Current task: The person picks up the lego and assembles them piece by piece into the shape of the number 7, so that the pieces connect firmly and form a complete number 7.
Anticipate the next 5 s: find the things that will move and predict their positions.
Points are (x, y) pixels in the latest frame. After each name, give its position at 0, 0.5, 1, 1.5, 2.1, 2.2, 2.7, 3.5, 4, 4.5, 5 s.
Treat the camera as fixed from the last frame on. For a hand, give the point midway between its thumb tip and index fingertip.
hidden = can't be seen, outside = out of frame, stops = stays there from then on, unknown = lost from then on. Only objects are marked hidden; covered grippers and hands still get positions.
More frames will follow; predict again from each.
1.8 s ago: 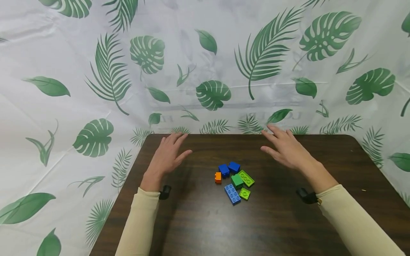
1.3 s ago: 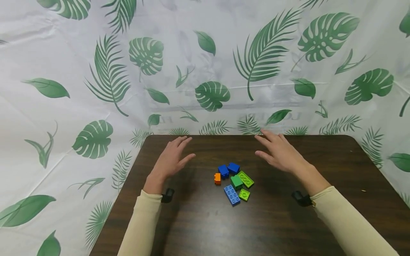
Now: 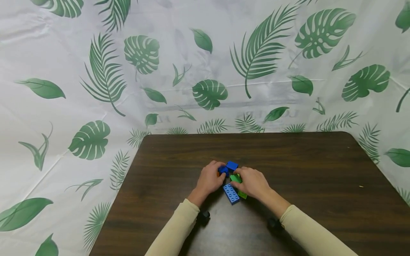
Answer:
dark blue square brick: (223, 171) (225, 174) (224, 174) (225, 178) stops
dark blue square brick: (232, 166) (232, 166) (232, 166) (232, 166) (232, 166) (232, 166) (231, 166) (234, 156) (223, 160) stops
green square brick: (234, 179) (236, 179) (231, 167) (224, 167) (223, 169) (223, 169) (223, 168) (223, 169) (223, 172) stops
right hand: (234, 179) (237, 175) (235, 166) (227, 166) (226, 168) (226, 168) (231, 166) (236, 156) (226, 161) stops

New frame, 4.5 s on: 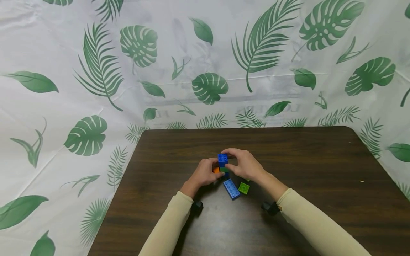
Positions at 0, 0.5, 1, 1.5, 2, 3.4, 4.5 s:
long lime green plate: (246, 176) (246, 176) (246, 176) (246, 176) (244, 172) (235, 151) (219, 157)
left hand: (226, 169) (226, 169) (226, 169) (226, 169) (227, 165) stops
right hand: (225, 160) (226, 160) (226, 161) (229, 159) (249, 172) (240, 155) (225, 161)

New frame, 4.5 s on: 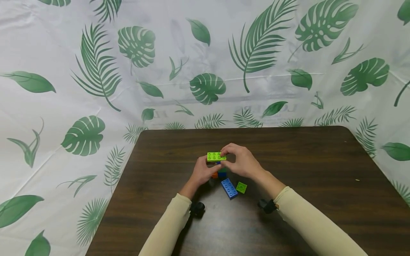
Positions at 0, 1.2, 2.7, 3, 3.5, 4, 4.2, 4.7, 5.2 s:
small lime green square plate: (242, 187) (242, 187) (241, 187) (242, 187) (232, 178) (220, 187) (218, 186) (199, 165) (203, 157)
long light blue brick: (229, 188) (229, 188) (229, 188) (229, 188) (229, 188) (229, 188) (229, 188) (229, 187) (229, 177)
left hand: (223, 162) (224, 162) (206, 168) (206, 175) (212, 180) (219, 182) (216, 182) (200, 160) (203, 152)
right hand: (223, 161) (223, 161) (240, 186) (240, 187) (232, 179) (220, 188) (220, 187) (227, 188) (232, 178)

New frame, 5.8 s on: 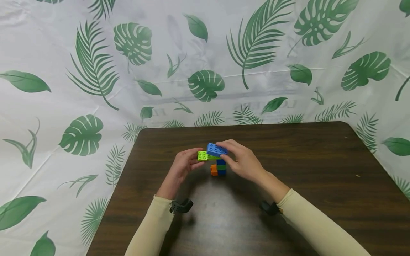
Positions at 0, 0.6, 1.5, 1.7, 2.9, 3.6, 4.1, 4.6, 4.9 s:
long light blue brick: (217, 150) (206, 153) stops
right hand: (220, 150) (210, 152) (213, 149) (213, 149) (212, 148) (212, 150) (212, 150) (213, 149) (216, 147)

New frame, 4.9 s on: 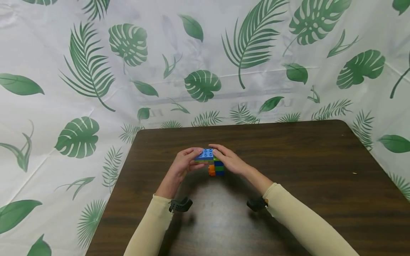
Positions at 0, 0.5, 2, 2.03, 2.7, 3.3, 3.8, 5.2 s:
orange square brick: (212, 171) (212, 171) (213, 186) (214, 186) (219, 153) stops
right hand: (213, 148) (216, 163) (216, 186) (215, 186) (222, 158) (223, 154) stops

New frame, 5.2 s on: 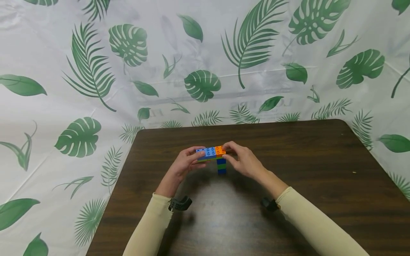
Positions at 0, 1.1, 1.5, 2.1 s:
dark blue square brick: (222, 171) (227, 189) (232, 193) (232, 196)
dark blue square brick: (221, 161) (225, 166) (228, 170) (229, 173)
green square brick: (222, 166) (226, 177) (230, 180) (231, 183)
long lime green plate: (216, 157) (219, 159) (222, 163) (223, 168)
small lime green square plate: (202, 160) (208, 160) (211, 164) (211, 171)
long light blue brick: (206, 152) (211, 154) (213, 159) (214, 165)
orange square brick: (220, 150) (224, 153) (226, 158) (227, 163)
left hand: (206, 150) (204, 157) (208, 162) (209, 168)
right hand: (224, 154) (229, 154) (232, 158) (233, 165)

